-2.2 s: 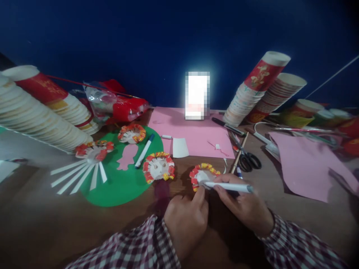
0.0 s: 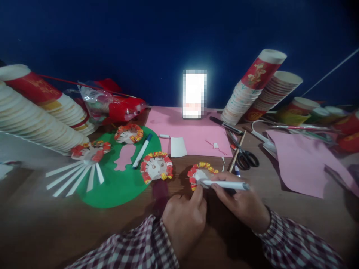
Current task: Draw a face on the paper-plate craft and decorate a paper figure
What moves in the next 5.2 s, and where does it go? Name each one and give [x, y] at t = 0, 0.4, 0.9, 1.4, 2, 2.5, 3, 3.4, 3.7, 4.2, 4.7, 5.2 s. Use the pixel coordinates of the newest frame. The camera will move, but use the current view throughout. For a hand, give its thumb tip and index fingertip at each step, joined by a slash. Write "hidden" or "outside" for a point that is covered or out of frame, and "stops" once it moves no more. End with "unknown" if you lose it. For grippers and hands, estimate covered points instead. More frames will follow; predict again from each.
pale blue-white marker: [225, 185] [226, 185] [225, 183] [226, 183] [228, 183] [231, 180] [237, 178] [237, 183] [228, 185] [226, 185] [226, 185] [276, 182]
right hand: [215, 185]/[212, 182] [215, 185]/[211, 182] [216, 184]/[211, 181] [215, 184]/[211, 183] [216, 184]/[213, 184] [218, 183]/[215, 183] [223, 179]/[219, 181] [222, 183]/[218, 182] [216, 185]/[212, 182] [215, 185]/[211, 181] [215, 185]/[212, 184] [250, 174]/[246, 162]

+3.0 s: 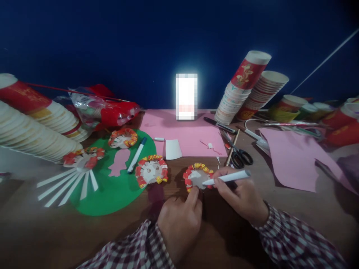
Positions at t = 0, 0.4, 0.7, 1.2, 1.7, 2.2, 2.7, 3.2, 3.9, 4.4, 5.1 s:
pale blue-white marker: [227, 178] [226, 184] [218, 185] [216, 185] [217, 185] [260, 181] [265, 184] stops
small blue marker cap: hidden hidden hidden hidden hidden hidden hidden hidden [207, 241] [218, 240] [233, 237]
left hand: [193, 204]/[197, 197] [195, 204]/[196, 192] [196, 205]/[197, 196] [195, 204]/[197, 197] [194, 204]/[197, 196] [194, 205]/[199, 195] [196, 203]/[201, 193] [216, 236]/[221, 225] [224, 261]/[229, 208] outside/[223, 205] [225, 251]/[217, 199]
right hand: [217, 179]/[214, 181] [216, 184]/[213, 182] [211, 186]/[207, 183] [210, 186]/[206, 182] [210, 186]/[207, 185] [242, 173]/[238, 162] [265, 182]/[251, 167] [268, 181]/[251, 168] [247, 242]/[235, 230] [218, 255]/[211, 252] [236, 242]/[230, 234]

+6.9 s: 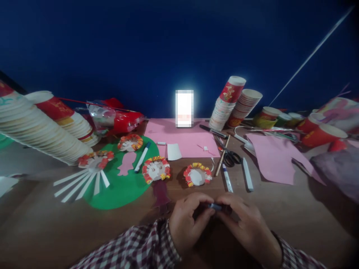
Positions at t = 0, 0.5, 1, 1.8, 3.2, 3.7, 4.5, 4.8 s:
white acrylic marker with purple band: [227, 179] [227, 179] [227, 179] [227, 179] [240, 173] [221, 168] [215, 168] [214, 169]
small blue marker cap: [216, 207] [230, 185] [235, 179] [235, 177] hidden hidden hidden hidden
left hand: [211, 211]/[214, 204] [217, 220]/[221, 218] [220, 226]/[222, 223] [219, 227]/[223, 224] [203, 196]/[205, 185] [205, 199]/[200, 184] stops
right hand: [219, 208]/[215, 205] [235, 191]/[229, 182] [236, 179]/[233, 176] [235, 181]/[228, 169] [230, 169]/[225, 167] [211, 169]/[211, 172] [208, 171]/[206, 172] [206, 171]/[204, 172]

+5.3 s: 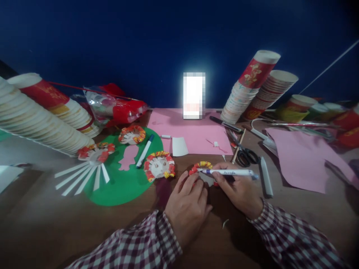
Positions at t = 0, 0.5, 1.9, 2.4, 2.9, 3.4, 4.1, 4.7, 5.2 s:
white acrylic marker with purple band: [228, 172] [228, 172] [229, 173] [230, 177] [229, 176] [228, 175] [229, 175] [229, 175] [240, 175]
right hand: [215, 172]/[213, 172] [215, 173]/[212, 172] [218, 173]/[215, 170] [218, 175]/[215, 174] [216, 174]/[213, 173] [215, 173]/[212, 173] [216, 172]/[214, 172] [216, 172]/[214, 172] [222, 170]/[221, 170]

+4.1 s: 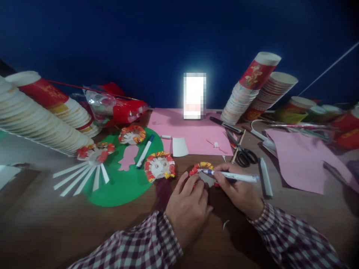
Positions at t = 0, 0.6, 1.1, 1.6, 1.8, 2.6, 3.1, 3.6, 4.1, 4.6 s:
white acrylic marker with purple band: [229, 176] [229, 176] [240, 176] [239, 173] [237, 174] [238, 172] [238, 171] [238, 171] [241, 171] [238, 172]
right hand: [217, 173]/[215, 172] [217, 173]/[214, 173] [223, 171]/[221, 170] [225, 172]/[223, 172] [224, 172]/[222, 173] [222, 171]/[221, 172] [224, 170]/[223, 172] [224, 171]/[223, 172] [227, 169]/[226, 173] [223, 172]/[223, 174]

